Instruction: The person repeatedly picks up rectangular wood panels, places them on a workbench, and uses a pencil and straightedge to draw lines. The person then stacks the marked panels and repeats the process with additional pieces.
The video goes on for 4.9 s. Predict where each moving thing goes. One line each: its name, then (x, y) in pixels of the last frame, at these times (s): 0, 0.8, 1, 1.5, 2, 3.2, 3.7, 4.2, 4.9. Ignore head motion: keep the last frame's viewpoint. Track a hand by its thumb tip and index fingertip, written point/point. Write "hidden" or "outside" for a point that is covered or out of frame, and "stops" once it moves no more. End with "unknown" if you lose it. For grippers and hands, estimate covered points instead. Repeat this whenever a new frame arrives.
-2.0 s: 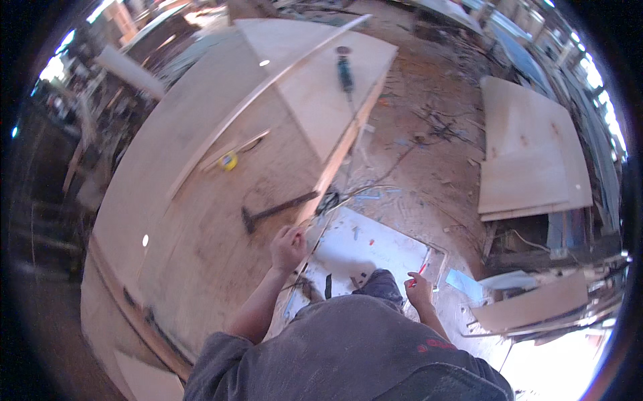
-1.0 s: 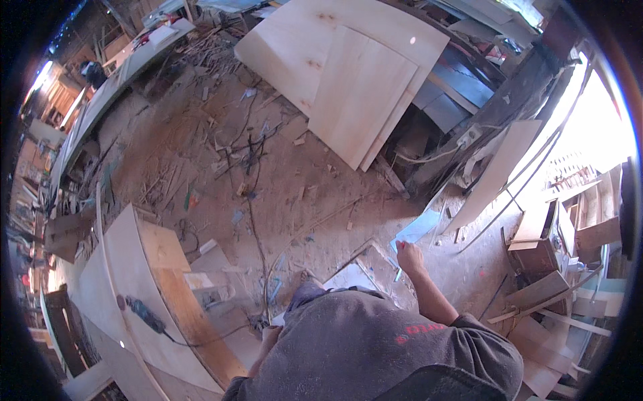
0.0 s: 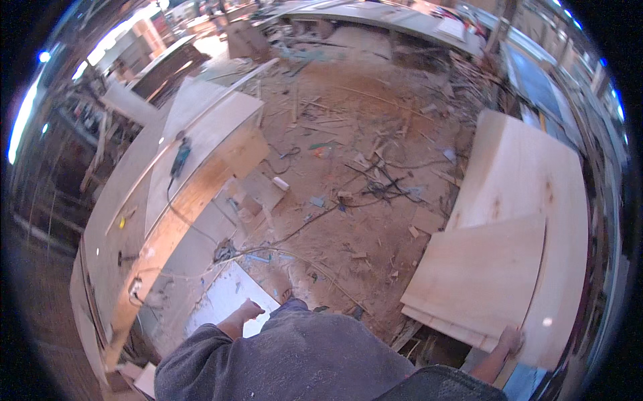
rectangular plywood panels: (478, 276) (455, 245) (448, 243) (385, 250) (323, 251) (314, 235) (315, 241) (304, 248) (273, 242)
red pencil: hidden hidden hidden hidden (339, 264) (361, 226) (326, 200) (298, 214) (217, 200)
left hand: (265, 311)/(260, 313) (302, 290)/(298, 284) (302, 296)/(299, 287) (270, 305)/(273, 286) (270, 305)/(267, 273) (266, 269)/(265, 253) (259, 276)/(260, 263) (250, 283)/(253, 272) (217, 297)/(213, 286)
right hand: (508, 328)/(514, 331) (476, 263)/(483, 260) (467, 244)/(471, 245) (407, 240)/(412, 240) (323, 240)/(328, 240) (384, 203)/(369, 219) (317, 207)/(322, 206) (295, 214)/(300, 219) (202, 191)/(217, 203)

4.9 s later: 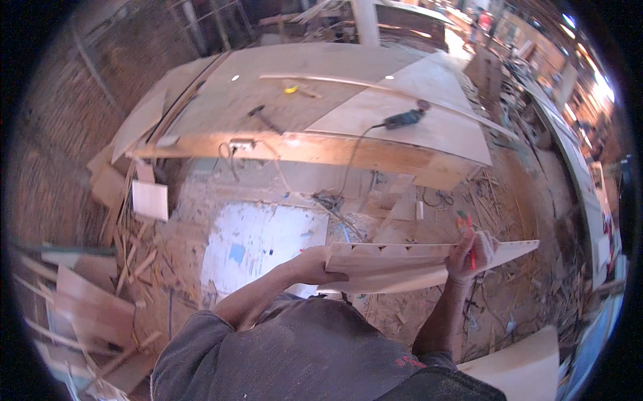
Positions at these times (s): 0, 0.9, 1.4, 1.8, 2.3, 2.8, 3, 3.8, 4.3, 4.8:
rectangular plywood panels: (402, 266) (275, 174) (197, 118) (199, 118) (216, 115) (243, 132) (254, 142) (244, 160) (248, 169) (264, 161)
red pencil: (472, 251) (217, 87) (243, 38) (257, 49) (265, 50) (286, 77) (294, 86) (317, 100) (308, 86) (364, 85)
yellow tape measure: (290, 89) (290, 89) (290, 89) (290, 89) (290, 89) (290, 89) (290, 89) (290, 89) (294, 91) (346, 91)
left hand: (347, 278)/(351, 262) (207, 241)/(203, 234) (129, 207)/(135, 213) (117, 149)/(119, 167) (152, 124)/(149, 141) (187, 116)/(186, 129) (203, 117)/(200, 129) (186, 138)/(182, 149) (185, 140)/(179, 151) (203, 125)/(198, 137)
right hand: (472, 230)/(466, 247) (209, 52)/(220, 83) (222, 29)/(233, 51) (243, 45)/(258, 55) (254, 46)/(266, 56) (283, 68)/(290, 79) (288, 83)/(296, 86) (309, 106)/(314, 101) (305, 96)/(306, 93) (356, 93)/(359, 92)

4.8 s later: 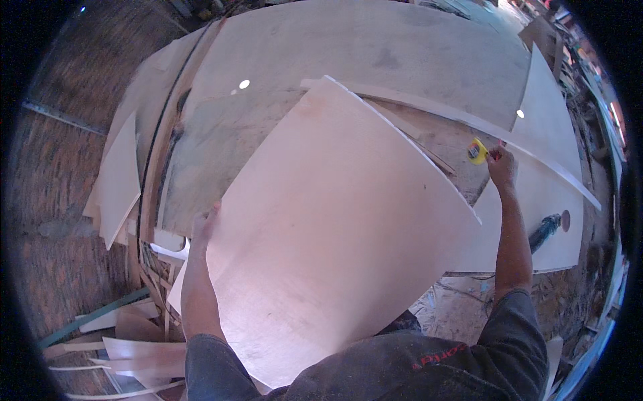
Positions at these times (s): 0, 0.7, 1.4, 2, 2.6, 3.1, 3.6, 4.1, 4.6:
rectangular plywood panels: (327, 231) (327, 233) (343, 225) (350, 225) stops
long wooden straightedge strip: (477, 122) (472, 124) (468, 104) (434, 149) (434, 156) (448, 166) (450, 172) (449, 169) (450, 174)
red pencil: (502, 144) (490, 110) (494, 108) (455, 161) (449, 165) (484, 227) (487, 230) (487, 231) (491, 242)
yellow tape measure: (476, 151) (489, 163) stops
left hand: (216, 206)/(215, 219) (217, 201)/(216, 208) (251, 161)/(241, 176) (291, 141)/(270, 131) (400, 137)/(404, 107) (399, 134)/(403, 104) (399, 132)/(401, 103) (400, 119)/(400, 93) (396, 119)/(384, 86)
right hand: (488, 155)/(492, 152) (486, 130)/(486, 114) (496, 143)/(497, 125) (440, 186)/(450, 174) (439, 189)/(449, 174) (467, 246)/(480, 232) (467, 248)/(481, 236) (467, 249)/(482, 236) (474, 260)/(486, 249)

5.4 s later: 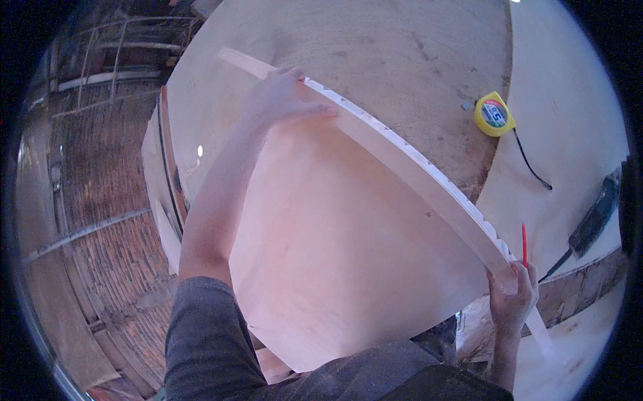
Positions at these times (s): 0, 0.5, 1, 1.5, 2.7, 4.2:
rectangular plywood panels: (337, 246) (337, 246) (337, 246) (337, 246) (320, 271) (304, 241)
long wooden straightedge strip: (422, 178) (381, 183) (409, 184) (415, 198) (448, 139) (503, 342)
red pencil: (524, 247) (370, 222) (294, 112) (357, 164) (525, 219) (500, 366)
left hand: (328, 116)/(300, 80) (331, 114)/(307, 80) (333, 106)/(307, 73) (332, 107)/(308, 70) (302, 356)/(311, 355) (307, 339)/(321, 325)
right hand: (496, 275)/(514, 264) (371, 226)/(362, 213) (299, 126)/(290, 108) (359, 175)/(344, 159) (502, 243)/(519, 231) (480, 368)/(490, 363)

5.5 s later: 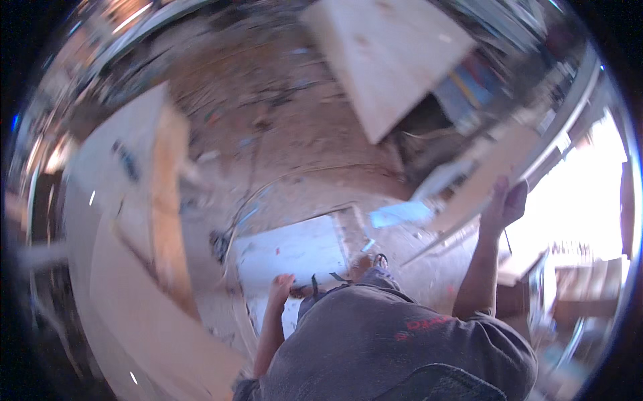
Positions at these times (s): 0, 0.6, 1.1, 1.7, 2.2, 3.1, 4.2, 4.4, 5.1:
rectangular plywood panels: (151, 331) (151, 331) (151, 331) (151, 331) (151, 331) (151, 331) (144, 343) (150, 355) outside
long wooden straightedge strip: (527, 170) (565, 194) (564, 159) (548, 139) hidden hidden hidden hidden hidden
left hand: (295, 275)/(294, 277) (336, 260)/(330, 265) (373, 204)/(366, 208) (384, 249)/(375, 254) (388, 275)/(380, 281) (295, 378)/(303, 366) (231, 374)/(238, 371) (226, 384)/(234, 380) outside
right hand: (505, 179)/(508, 177) (550, 198)/(548, 205) (537, 180)/(540, 187) (516, 174)/(518, 180) (504, 179)/(508, 175) (363, 205)/(360, 199) (139, 237)/(147, 243) (137, 240)/(144, 247) (189, 358)/(193, 356)

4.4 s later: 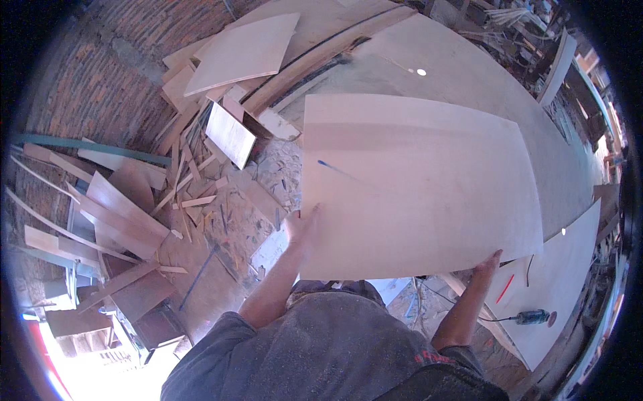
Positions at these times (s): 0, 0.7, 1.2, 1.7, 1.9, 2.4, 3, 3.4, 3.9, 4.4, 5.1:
rectangular plywood panels: (417, 185) (300, 204) (289, 214) (294, 204) (299, 205) (289, 201) (303, 171) (309, 161) (315, 155) (319, 151) (322, 151)
dark hammer: hidden (441, 221) (441, 221) (443, 207) (464, 225) stops
left hand: (316, 208)/(314, 211) (174, 263)/(186, 260) (190, 288)/(201, 288) (203, 308)/(213, 309) (208, 307)/(217, 308) (224, 291)/(235, 293) (235, 269)/(244, 275) (235, 265)/(242, 271) (241, 259)/(248, 266) (245, 255)/(252, 262) (248, 251)/(254, 258)
right hand: (499, 248)/(489, 239) (371, 216)/(370, 211) (371, 222)/(366, 224) (440, 221)/(450, 214) (439, 219)/(454, 209) (396, 199)/(413, 186) (398, 187)/(413, 176) (393, 188)/(411, 177) (401, 181)/(418, 169) (405, 175)/(420, 163) (407, 169)/(419, 158)

